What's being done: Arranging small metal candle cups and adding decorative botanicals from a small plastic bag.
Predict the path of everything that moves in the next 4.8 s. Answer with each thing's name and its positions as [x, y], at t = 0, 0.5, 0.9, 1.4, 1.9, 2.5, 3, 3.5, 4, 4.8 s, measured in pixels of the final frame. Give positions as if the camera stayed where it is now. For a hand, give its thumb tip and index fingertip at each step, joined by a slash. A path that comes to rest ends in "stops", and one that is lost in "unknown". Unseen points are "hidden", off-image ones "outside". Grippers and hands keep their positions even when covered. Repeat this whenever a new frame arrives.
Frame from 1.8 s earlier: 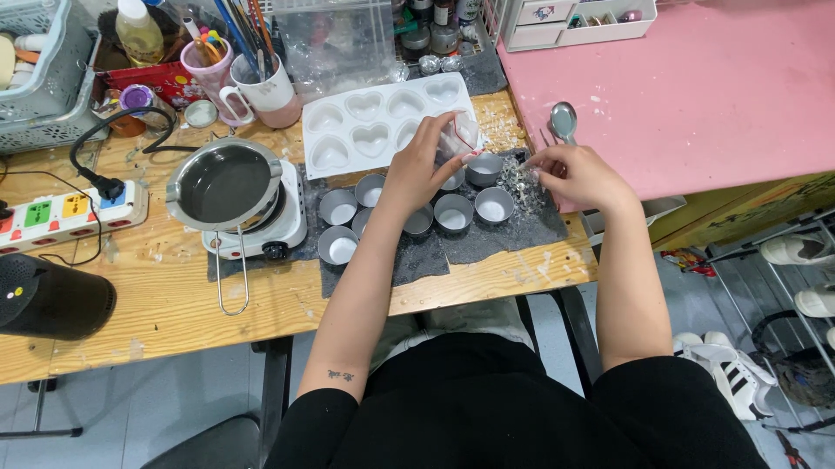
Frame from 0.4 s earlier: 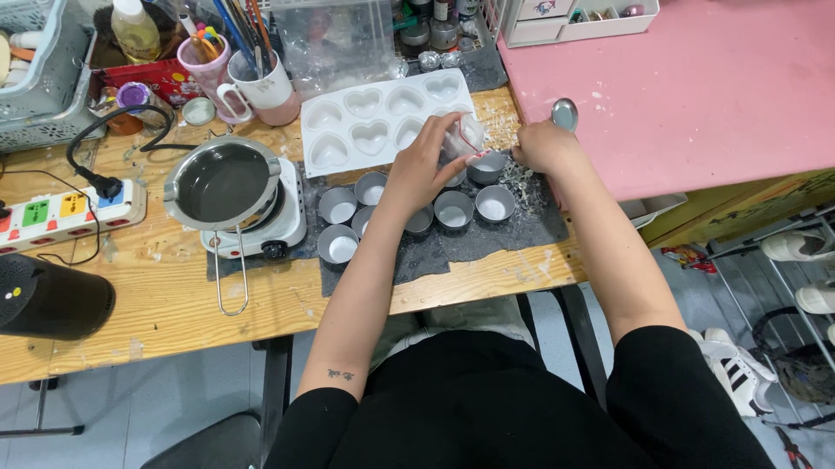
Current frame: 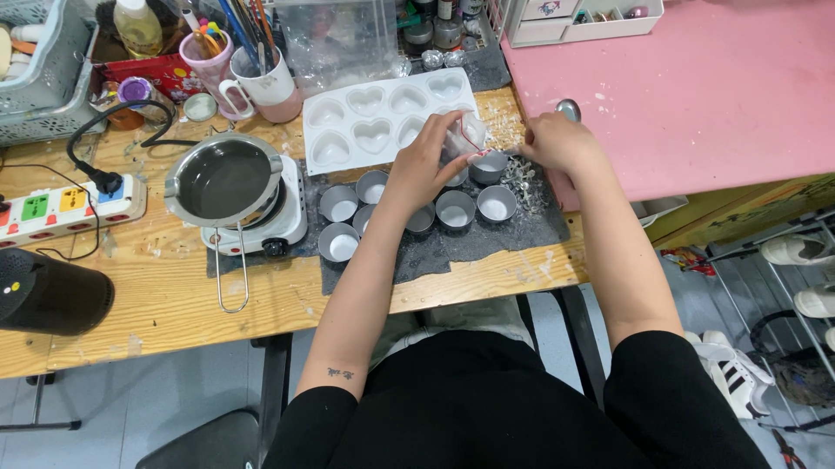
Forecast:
small clear zip bag of botanicals: [466, 134] [464, 133] [465, 133] [465, 133] [466, 132] [465, 134] [466, 133] [464, 131] [452, 125] [454, 147]
left hand: [473, 160]/[461, 112] [473, 158]/[461, 111] [471, 159]/[460, 111] [471, 159]/[459, 111] [469, 158]/[459, 111] [471, 159]/[461, 111] [469, 158]/[460, 109] [471, 156]/[457, 108] [463, 145]/[436, 95] [450, 126]/[457, 121]
right hand: [518, 151]/[532, 144] [512, 144]/[524, 144] [501, 149]/[517, 146] [504, 154]/[520, 147] [500, 135]/[514, 130] [522, 114]/[524, 102] [522, 120]/[524, 115] [483, 123]/[486, 112] [460, 148]/[467, 116] [472, 126]/[470, 115]

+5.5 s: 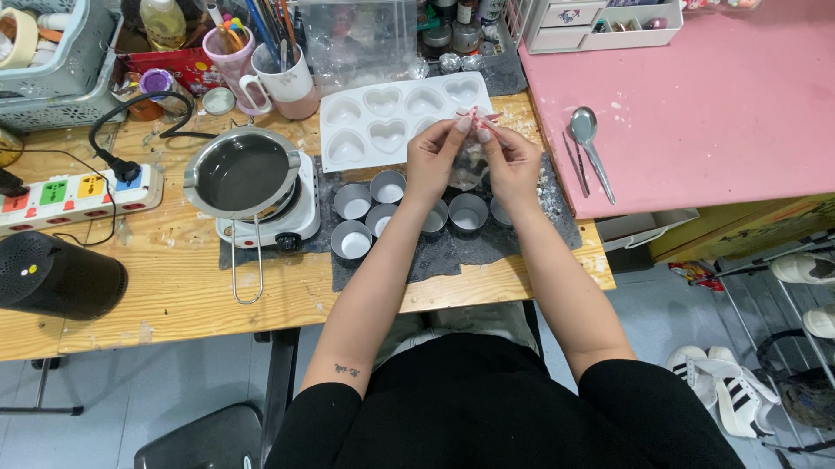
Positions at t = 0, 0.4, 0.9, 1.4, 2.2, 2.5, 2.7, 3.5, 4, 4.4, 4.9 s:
small clear zip bag of botanicals: [471, 151] [474, 146] [506, 125] [514, 120] [502, 109] [546, 86] [516, 107] [513, 125] stops
left hand: [463, 127]/[472, 125] [461, 121]/[469, 111] [493, 161]/[483, 127] [498, 168]/[486, 163] [493, 158]/[487, 157] [477, 150]/[471, 151] [480, 156]/[479, 142] [500, 203]/[484, 150] [501, 203]/[482, 152] [494, 217]/[476, 161] [504, 263]/[498, 229]
right hand: [483, 134]/[479, 123] [504, 122]/[483, 120] [545, 110]/[517, 101] [550, 103]/[515, 85] [517, 110]/[496, 103] [538, 94]/[569, 74] [518, 114]/[538, 84] [512, 169]/[519, 157] [513, 162]/[519, 151] [511, 208]/[525, 189] [508, 224]/[514, 216]

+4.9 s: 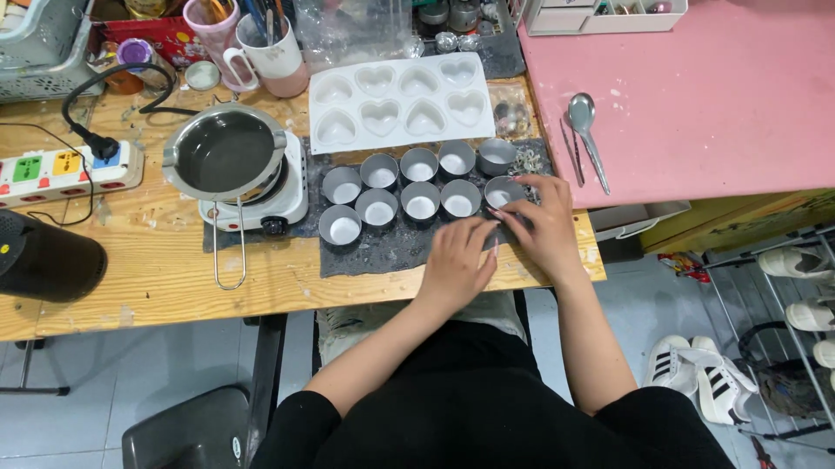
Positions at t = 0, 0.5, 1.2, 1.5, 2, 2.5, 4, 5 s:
small metal candle cup: [504, 195] [504, 196] [507, 192] [514, 181] [557, 143] [502, 199] stops
small metal candle cup: [496, 158] [496, 158] [496, 158] [496, 158] [496, 158] [496, 158] [498, 150] [540, 117]
left hand: [495, 256]/[490, 221] [512, 265]/[482, 216] [529, 270]/[485, 219] [525, 268]/[484, 219] [518, 271]/[478, 223] [506, 289]/[473, 233] [534, 210]/[479, 173] [527, 212]/[476, 192]
right hand: [500, 217]/[506, 209] [504, 214]/[511, 208] [513, 191]/[518, 193] [525, 175]/[528, 179] [578, 143]/[579, 147] [502, 238]/[520, 193] [503, 146]/[509, 147] [563, 112]/[557, 117]

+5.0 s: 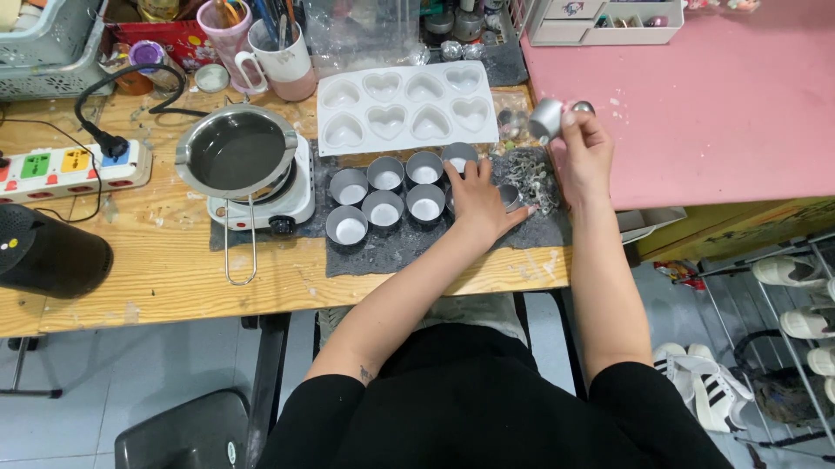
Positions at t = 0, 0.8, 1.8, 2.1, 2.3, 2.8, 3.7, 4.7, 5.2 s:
small metal candle cup: [545, 119] [524, 135] [496, 159] [495, 160] [495, 160] [495, 160] [495, 160] [508, 125] [494, 55]
small metal candle cup: [467, 197] [467, 197] [467, 197] [467, 197] [467, 197] [467, 197] [463, 191] [530, 137] [460, 201]
left hand: [531, 213]/[480, 193] [522, 163]/[507, 155] [469, 137]/[466, 129] [490, 153]/[501, 134] [522, 174]/[535, 154] [462, 187]/[452, 150] [467, 226]/[444, 230] [462, 234]/[446, 242] [452, 247]/[436, 250]
right hand: [568, 114]/[562, 119] [543, 132]/[543, 138] [493, 173]/[497, 142] [517, 141]/[514, 126] [545, 149]/[539, 137] [511, 209]/[515, 185] [470, 201]/[475, 195] [547, 138]/[551, 143] [463, 229]/[462, 215]

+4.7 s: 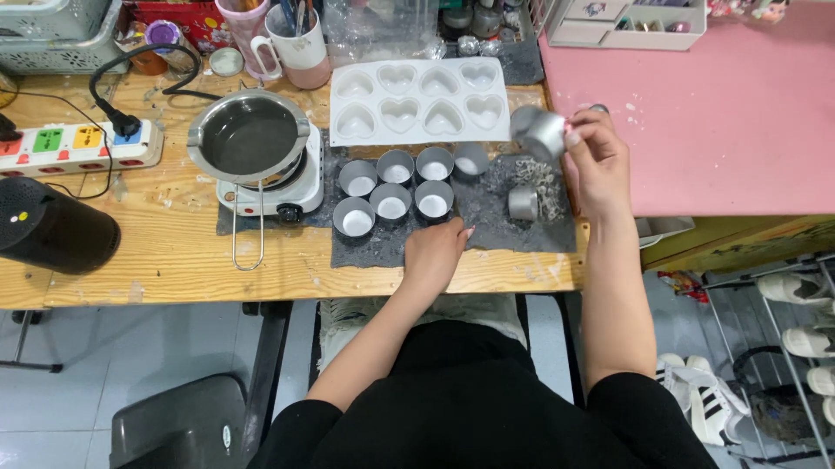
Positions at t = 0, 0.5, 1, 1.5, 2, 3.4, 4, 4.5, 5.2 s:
small metal candle cup: [523, 202] [515, 197] [508, 193] [510, 169] [512, 188] [512, 162] stops
small metal candle cup: [524, 122] [514, 51] [514, 51] [514, 51] [514, 51] [510, 49] [525, 97] [522, 197] hidden
small metal candle cup: [547, 135] [471, 197] [481, 196] stops
left hand: [471, 231]/[455, 239] [462, 244]/[445, 246] [473, 228]/[479, 187] [478, 223]/[487, 183] [471, 226]/[476, 210] [498, 202]/[493, 158] [492, 192]/[486, 153] [476, 189]/[463, 147] [462, 194]/[451, 160]
right hand: [564, 137]/[568, 143] [473, 226]/[473, 212] [511, 219]/[522, 190] [508, 179]/[520, 158] [526, 192]/[522, 171] [513, 77]/[517, 61] [536, 113]/[536, 106] [524, 222]/[524, 212] [471, 170]/[474, 164]

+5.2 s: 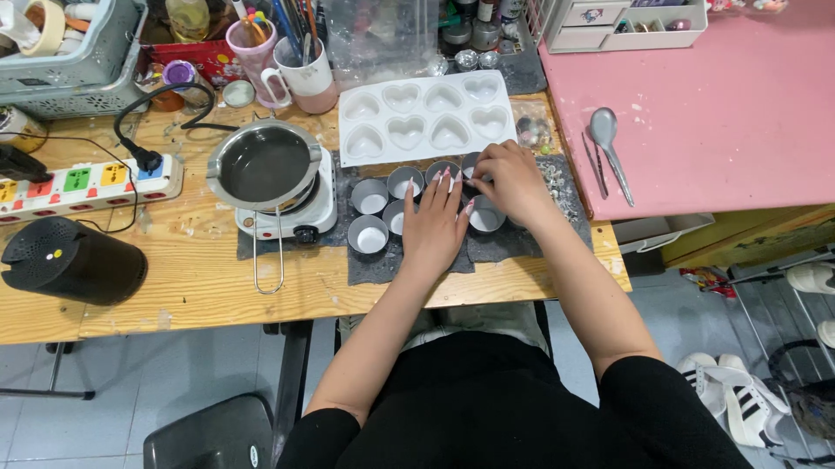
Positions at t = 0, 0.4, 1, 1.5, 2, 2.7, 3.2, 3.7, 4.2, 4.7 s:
left hand: [468, 210]/[455, 177] [474, 212]/[462, 184] [485, 210]/[467, 186] [483, 207]/[466, 187] [490, 207]/[465, 182] [494, 210]/[472, 190] [465, 194]/[459, 169] [486, 192]/[487, 149] [477, 202]/[469, 168] [448, 272]/[448, 247]
right hand: [475, 186]/[478, 180] [484, 171]/[489, 165] [479, 176]/[484, 172] [484, 161]/[489, 159] [486, 162]/[490, 160] [483, 162]/[487, 159] [485, 177]/[496, 163] [490, 226]/[493, 215] [488, 235]/[495, 206] [476, 276]/[476, 250]

